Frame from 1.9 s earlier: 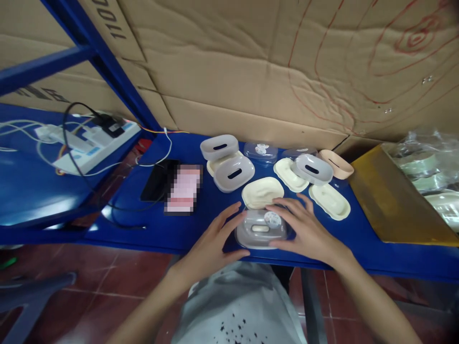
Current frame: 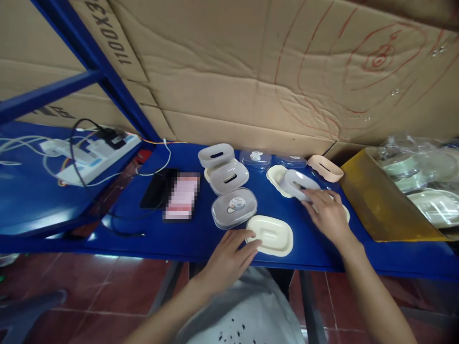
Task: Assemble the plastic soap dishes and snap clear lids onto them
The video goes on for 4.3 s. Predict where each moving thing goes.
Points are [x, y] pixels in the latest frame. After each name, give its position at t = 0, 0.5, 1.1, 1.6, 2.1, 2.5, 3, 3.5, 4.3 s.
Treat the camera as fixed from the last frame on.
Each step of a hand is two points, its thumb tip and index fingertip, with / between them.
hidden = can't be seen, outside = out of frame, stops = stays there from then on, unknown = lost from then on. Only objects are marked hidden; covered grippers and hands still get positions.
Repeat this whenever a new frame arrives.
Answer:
grey slotted soap dish tray: [301, 185] [267, 232] [268, 234] [268, 233] [268, 233] [266, 232] [280, 187] stops
cream soap dish base: [340, 211] [340, 211] [340, 211] [340, 211] [340, 211] [340, 211] [340, 211] [291, 228] [270, 227]
clear lid with sticker: [290, 161] [290, 161] [288, 160] [281, 192] [269, 231] [266, 230] [282, 184] stops
left hand: [253, 249]/[261, 244] [252, 248]/[261, 236] [255, 250]/[258, 238] [257, 249]/[259, 237] [257, 250]/[256, 226] [256, 249]/[257, 228] [241, 237]/[248, 227] [275, 259]/[286, 244] [254, 249]/[263, 237]
right hand: [303, 201]/[299, 192] [277, 259]/[263, 243] [287, 167]/[285, 157] [282, 205]/[282, 186] [271, 256]/[267, 231] [267, 254]/[265, 229] [294, 198]/[301, 171] [312, 225]/[306, 206] [319, 187]/[321, 176]

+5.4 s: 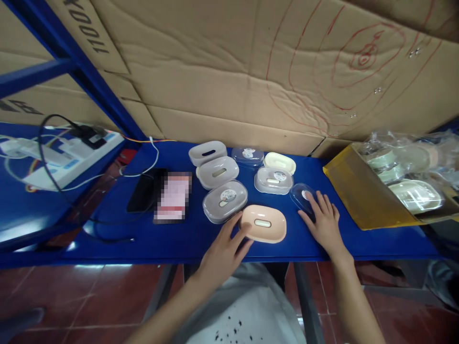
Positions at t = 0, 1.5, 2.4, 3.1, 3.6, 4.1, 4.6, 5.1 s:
grey slotted soap dish tray: [225, 202] [251, 215] [279, 207] [283, 189] [283, 182] stops
grey slotted soap dish tray: [273, 182] [272, 182] [294, 166] stops
grey slotted soap dish tray: [218, 172] [218, 172] [218, 172] [218, 172] [215, 174] [244, 184] [239, 190] [234, 195]
peach slotted soap dish tray: [263, 224] [327, 195] stops
cream soap dish base: [280, 163] [280, 163] [272, 153] [232, 228] [231, 228] [231, 229] [234, 229] [223, 234]
cream soap dish base: [201, 172] [201, 172] [201, 172] [201, 172] [201, 172] [216, 171] [228, 199] [234, 202]
clear lid with sticker: [226, 199] [252, 212] [280, 204] [284, 186] [283, 180] stops
clear lid with sticker: [275, 179] [273, 179] [295, 164] stops
clear lid with sticker: [305, 198] [328, 192] stops
left hand: [249, 241]/[251, 225] [242, 231]/[249, 219] [236, 226]/[243, 205] [216, 248]/[224, 235] [222, 244]/[223, 232] [220, 193]/[221, 181] [233, 235]/[231, 215] [213, 251]/[218, 233]
right hand: [302, 212]/[307, 195] [280, 196]/[273, 180] [268, 165]/[269, 162] [267, 192]/[258, 185] [230, 183]/[221, 181] [254, 194]/[248, 188] [245, 204]/[237, 199] [245, 208]/[232, 203]

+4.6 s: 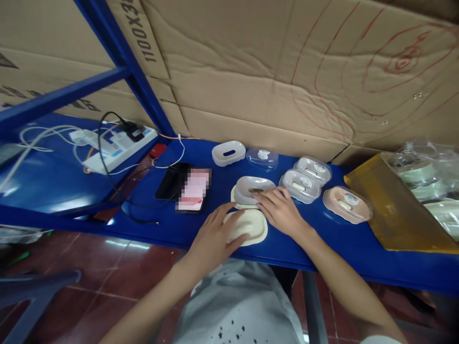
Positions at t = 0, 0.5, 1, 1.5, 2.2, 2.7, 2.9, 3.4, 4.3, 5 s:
grey slotted soap dish tray: [255, 189] [249, 194] [265, 201] [268, 202] [275, 219] [276, 221] [276, 222] [309, 214] [314, 215] [314, 215]
grey slotted soap dish tray: [229, 153] [229, 153] [229, 153] [229, 153] [229, 153] [229, 153] [229, 153] [229, 153] [240, 175] [245, 220]
cream soap dish base: [246, 226] [235, 230] [225, 211] [223, 210] [223, 210] [223, 210] [223, 210] [226, 209] [243, 220] [246, 223]
cream soap dish base: [243, 197] [248, 200] [264, 205] [269, 206] [275, 223] hidden hidden hidden hidden hidden
clear lid with sticker: [263, 157] [263, 157] [263, 157] [263, 157] [278, 210] [276, 221] [277, 221] [311, 212] [316, 213] [316, 213]
left hand: [245, 232]/[245, 213] [225, 244]/[231, 228] [219, 226]/[226, 208] [256, 218]/[262, 211] [263, 234]/[263, 233] [260, 233]/[265, 220] [260, 232]/[263, 222] [234, 226]/[240, 216] [229, 232]/[226, 210] [235, 237]/[238, 225]
right hand: [259, 204]/[252, 197] [258, 208]/[246, 201] [263, 199]/[258, 195] [264, 162]/[264, 152] [291, 225]/[282, 218] [287, 248]/[281, 244] [285, 249]/[277, 242] [312, 231]/[310, 221] [243, 187]/[231, 181] [258, 189]/[257, 173]

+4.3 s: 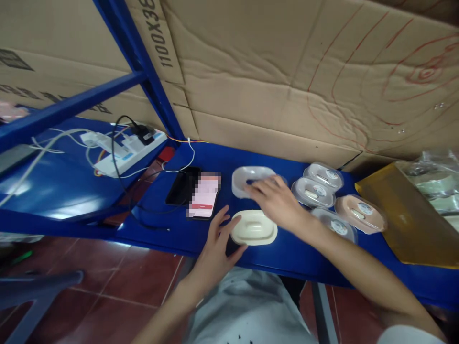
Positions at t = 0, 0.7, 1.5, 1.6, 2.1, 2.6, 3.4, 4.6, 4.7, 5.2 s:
grey slotted soap dish tray: [313, 193] [313, 193] [313, 193] [313, 193] [313, 193] [313, 193] [308, 195] [300, 204] stops
grey slotted soap dish tray: [335, 227] [335, 227] [335, 227] [335, 227] [335, 227] [325, 226] [264, 189] stops
grey slotted soap dish tray: [252, 182] [257, 228] [263, 232] [265, 236] [265, 236] [262, 183] [261, 165] stops
clear lid with sticker: [314, 190] [314, 190] [314, 190] [314, 190] [314, 190] [314, 190] [313, 190] [307, 181] stops
clear lid with sticker: [325, 176] [325, 176] [325, 176] [325, 176] [325, 176] [325, 176] [325, 176] [332, 176] [341, 176] [358, 183]
clear lid with sticker: [336, 226] [336, 226] [336, 226] [336, 226] [336, 226] [326, 223] [265, 185] stops
clear lid with sticker: [277, 182] [269, 182] [267, 230] [269, 233] [267, 234] [264, 179] [261, 162] stops
left hand: [241, 240]/[240, 218] [247, 246]/[251, 233] [255, 249]/[261, 224] [257, 254]/[262, 225] [257, 253]/[260, 223] [257, 192]/[255, 173] [269, 207]/[273, 190] [254, 159]/[254, 151] [255, 162]/[258, 156] [258, 172]/[261, 167]
right hand: [256, 194]/[244, 188] [269, 196]/[268, 179] [266, 253]/[263, 228] [269, 258]/[264, 231] [266, 262]/[260, 232] [333, 247]/[334, 225] [309, 204]/[309, 186] [325, 181]/[322, 173] [318, 184]/[315, 176] [318, 185]/[313, 180]

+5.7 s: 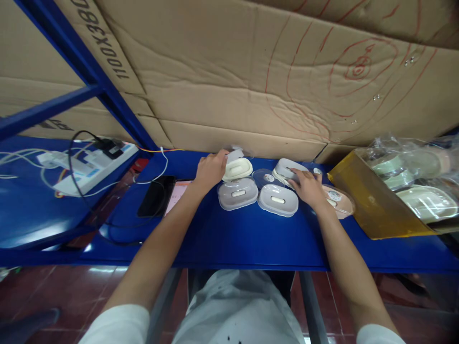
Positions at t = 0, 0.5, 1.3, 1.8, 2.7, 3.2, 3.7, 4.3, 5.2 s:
grey slotted soap dish tray: [278, 200] [278, 200] [278, 192] [264, 168] stops
grey slotted soap dish tray: [238, 193] [238, 193] [240, 191] [244, 187] [240, 187] [236, 190] [236, 190] [243, 182] [243, 206]
grey slotted soap dish tray: [231, 158] [221, 164] stops
peach slotted soap dish tray: [338, 202] [338, 202] [338, 202] [334, 200] [315, 210] [294, 190] [301, 163] stops
cream soap dish base: hidden hidden hidden hidden hidden [293, 198] [280, 194] stops
cream soap dish base: [238, 195] [238, 195] [238, 195] [238, 195] [238, 195] [238, 195] [238, 195] [238, 195] [238, 228]
clear lid with sticker: [336, 198] [336, 198] [336, 198] [335, 196] [326, 197] stops
clear lid with sticker: [239, 189] [239, 189] [240, 186] [235, 170] [232, 186] stops
clear lid with sticker: [237, 154] [233, 158] [228, 159] stops
left hand: [226, 157]/[226, 155] [232, 174]/[239, 171] [243, 200]/[246, 195] [240, 196]/[250, 188] [252, 203]/[257, 198] [251, 204]/[255, 197] [249, 206]/[252, 197] [250, 197]/[256, 188] [224, 242]/[225, 222]
right hand: [293, 177]/[291, 170] [296, 176]/[294, 168] [280, 204]/[274, 194] [312, 198]/[314, 184] [310, 223]/[307, 210] [298, 201]/[296, 196] [306, 177]/[300, 168] [280, 198]/[273, 189] [264, 221]/[255, 216]

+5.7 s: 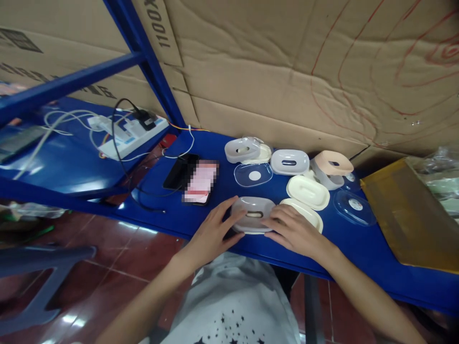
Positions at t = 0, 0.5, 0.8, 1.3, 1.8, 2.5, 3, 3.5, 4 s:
grey slotted soap dish tray: [253, 214] [251, 215] [248, 215] [246, 217] [251, 215] [246, 217] [238, 183] [238, 178] [238, 178]
cream soap dish base: [303, 215] [303, 215] [303, 215] [303, 215] [303, 215] [303, 215] [303, 215] [286, 215] [265, 219]
cream soap dish base: [253, 219] [245, 221] [236, 222] [228, 223] hidden hidden hidden hidden hidden
clear lid with sticker: [253, 175] [253, 175] [253, 175] [252, 174] [254, 210] [248, 215] [239, 179] [239, 174] [239, 174]
left hand: [240, 231]/[247, 212] [236, 233]/[243, 220] [230, 232]/[239, 219] [228, 225]/[233, 206] [240, 227]/[251, 207] [234, 234]/[244, 208] [247, 206]/[263, 187] [267, 228]/[264, 220] [252, 232]/[259, 215]
right hand: [266, 233]/[262, 223] [260, 234]/[256, 228] [256, 237]/[250, 230] [263, 181]/[259, 182] [263, 189]/[251, 191] [254, 240]/[242, 218] [301, 201]/[295, 193] [307, 198]/[304, 194] [291, 169]/[287, 166]

